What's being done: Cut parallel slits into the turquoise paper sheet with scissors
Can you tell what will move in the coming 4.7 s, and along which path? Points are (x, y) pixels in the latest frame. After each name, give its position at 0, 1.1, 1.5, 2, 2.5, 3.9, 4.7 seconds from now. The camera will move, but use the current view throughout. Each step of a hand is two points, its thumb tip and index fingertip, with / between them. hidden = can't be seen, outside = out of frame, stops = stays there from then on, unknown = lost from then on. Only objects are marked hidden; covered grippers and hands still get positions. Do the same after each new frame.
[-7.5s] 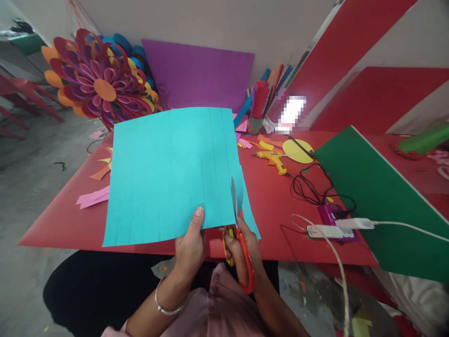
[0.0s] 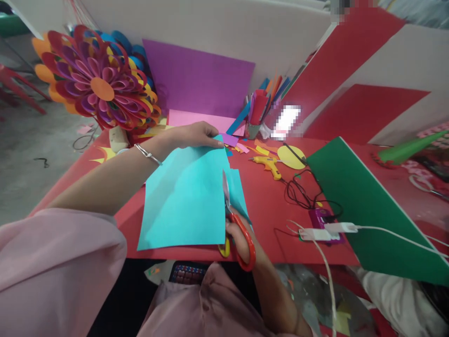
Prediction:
scissors with red and yellow handles: (232, 221) (254, 218) (239, 176) (241, 172) (241, 174) (240, 240) (240, 232)
right hand: (221, 222)/(216, 223) (241, 221)/(240, 208) (226, 172)/(230, 167) (229, 172)/(233, 165) (225, 176)/(231, 164) (236, 239)/(227, 237) (229, 246)/(230, 243)

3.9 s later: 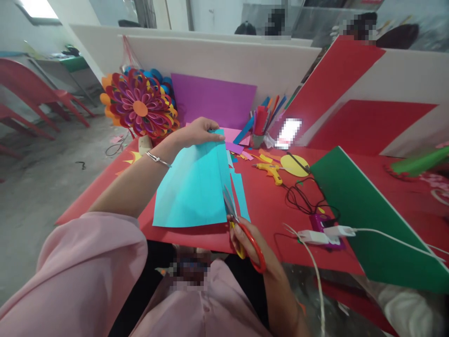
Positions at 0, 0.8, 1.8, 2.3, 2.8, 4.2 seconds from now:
scissors with red and yellow handles: (237, 227) (238, 221) (235, 217) (235, 216) stops
left hand: (224, 140)/(216, 140) (230, 141)/(222, 142) (231, 144)/(222, 145) (229, 146)/(221, 145) (224, 151)/(223, 148) (226, 150)/(229, 145)
right hand: (233, 224)/(226, 226) (227, 231)/(229, 230) (225, 220)/(221, 210) (226, 223)/(221, 209) (226, 219)/(221, 210) (226, 213)/(223, 214)

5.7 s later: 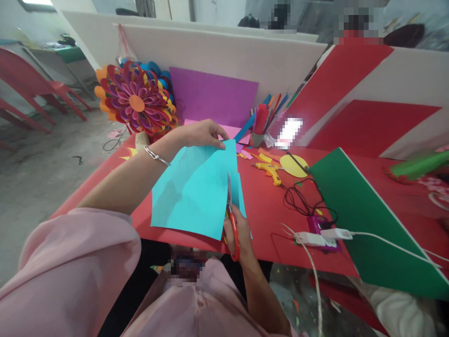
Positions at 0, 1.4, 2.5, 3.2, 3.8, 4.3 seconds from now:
turquoise paper sheet: (192, 189) (191, 194) (192, 194) (192, 200) (189, 202) (190, 202)
left hand: (224, 149)/(228, 145) (225, 153)/(229, 148) (225, 153)/(228, 148) (226, 157)/(232, 155) stops

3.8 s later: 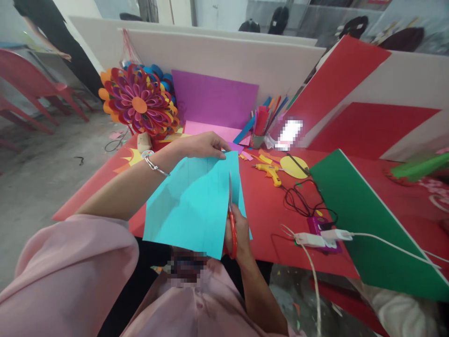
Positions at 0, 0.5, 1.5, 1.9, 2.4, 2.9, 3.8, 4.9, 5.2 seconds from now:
turquoise paper sheet: (189, 202) (191, 202) (187, 211) (186, 214) (184, 215) (182, 216) (187, 215) (185, 211) (185, 208)
scissors with red and yellow handles: (232, 213) (231, 212) (231, 209) (230, 207) (229, 206) (227, 203) (226, 204) (227, 198) (227, 196)
left hand: (225, 160)/(232, 158) (225, 160)/(232, 158) (226, 164)/(231, 162) (225, 166)/(231, 163) (222, 166)/(228, 163) (220, 168)/(227, 165) (218, 171)/(218, 170) stops
right hand: (226, 215)/(220, 211) (226, 214)/(219, 210) (223, 211)/(218, 208) (224, 206)/(218, 206) (222, 206)/(216, 202) (223, 198)/(214, 202) (219, 202)/(213, 202) (220, 197)/(216, 197) (220, 197)/(216, 196)

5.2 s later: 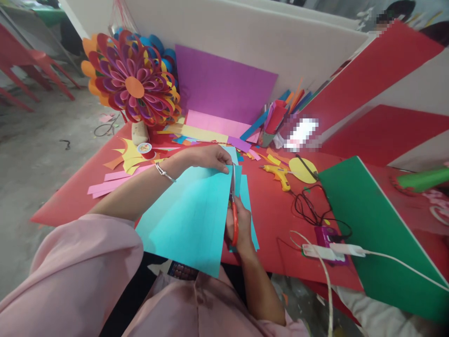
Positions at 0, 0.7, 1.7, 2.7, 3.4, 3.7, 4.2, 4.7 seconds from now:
turquoise paper sheet: (188, 215) (210, 188) (203, 144) (156, 113) (165, 115) (167, 117) (168, 117) (170, 122)
scissors with red and yellow handles: (234, 202) (247, 191) (252, 218) (229, 221) stops
left hand: (227, 174)/(227, 172) (227, 160)/(230, 146) (195, 168)/(201, 157) (175, 162)/(191, 148) (179, 165)/(196, 150) (180, 165)/(197, 152) (182, 166)/(197, 153) (182, 166)/(199, 155)
right hand: (227, 203)/(222, 200) (235, 191)/(240, 182) (246, 219)/(241, 202) (219, 226)/(213, 203) (222, 229)/(216, 201) (224, 230)/(215, 202) (223, 228)/(216, 203) (224, 226)/(214, 220)

